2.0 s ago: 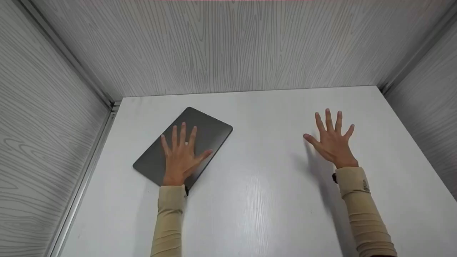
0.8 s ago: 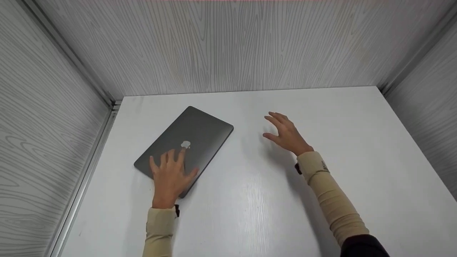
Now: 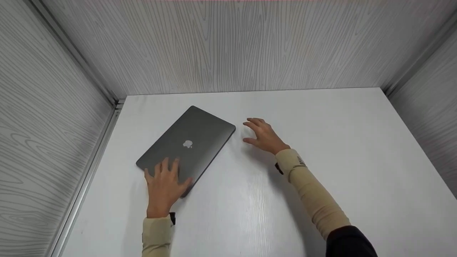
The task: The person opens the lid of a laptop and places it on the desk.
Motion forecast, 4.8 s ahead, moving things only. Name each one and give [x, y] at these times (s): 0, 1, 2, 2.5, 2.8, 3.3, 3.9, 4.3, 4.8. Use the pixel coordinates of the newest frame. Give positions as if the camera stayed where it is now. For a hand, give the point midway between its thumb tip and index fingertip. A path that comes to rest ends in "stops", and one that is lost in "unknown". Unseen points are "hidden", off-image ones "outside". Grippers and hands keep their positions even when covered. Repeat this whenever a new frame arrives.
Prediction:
left hand: [182, 165] [181, 175] stops
right hand: [240, 129] [231, 130] [221, 134] [220, 133] [217, 134] [217, 134] [220, 134] [220, 134] [223, 136]

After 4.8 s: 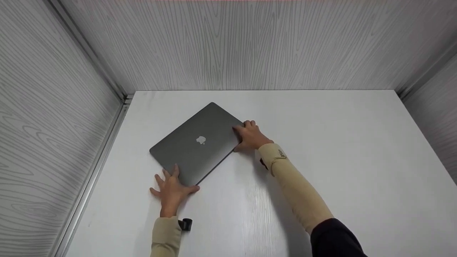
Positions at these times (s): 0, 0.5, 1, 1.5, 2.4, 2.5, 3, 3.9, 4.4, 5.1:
gray Apple laptop: [201, 141] [206, 140] [213, 140] [221, 139] [235, 139] [237, 140] [244, 141] [253, 143] [264, 145] [267, 149]
left hand: [185, 173] [189, 171] [191, 168] [197, 166] [208, 162] [209, 162] [212, 161] [219, 159] [228, 159] [230, 163]
right hand: [231, 135] [237, 136] [242, 137] [251, 138] [266, 144] [267, 144] [273, 148] [282, 154] [292, 158] [295, 164]

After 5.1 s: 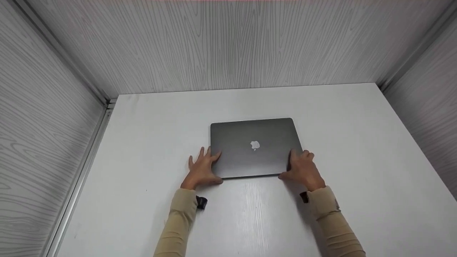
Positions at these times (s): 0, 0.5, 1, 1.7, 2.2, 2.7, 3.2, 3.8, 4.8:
left hand: [219, 163] [218, 165] [218, 165] [215, 166] [212, 167] [211, 168] [210, 168] stops
right hand: [283, 160] [283, 164] [283, 163] [277, 162] [269, 163] [266, 163] stops

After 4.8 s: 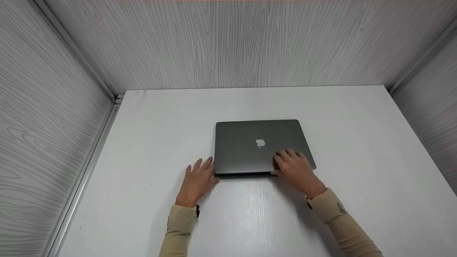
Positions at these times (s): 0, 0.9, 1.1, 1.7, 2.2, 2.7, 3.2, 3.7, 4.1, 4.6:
left hand: [213, 168] [222, 177] [227, 178] [229, 183] stops
right hand: [270, 161] [271, 159] [271, 159] [271, 163] [281, 162] [294, 161] [303, 161] stops

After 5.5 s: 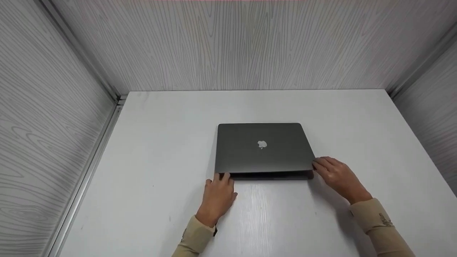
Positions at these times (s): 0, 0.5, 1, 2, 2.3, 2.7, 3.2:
right hand: [312, 162] [311, 157] [314, 152] [316, 136] [317, 132] [317, 126] [317, 118]

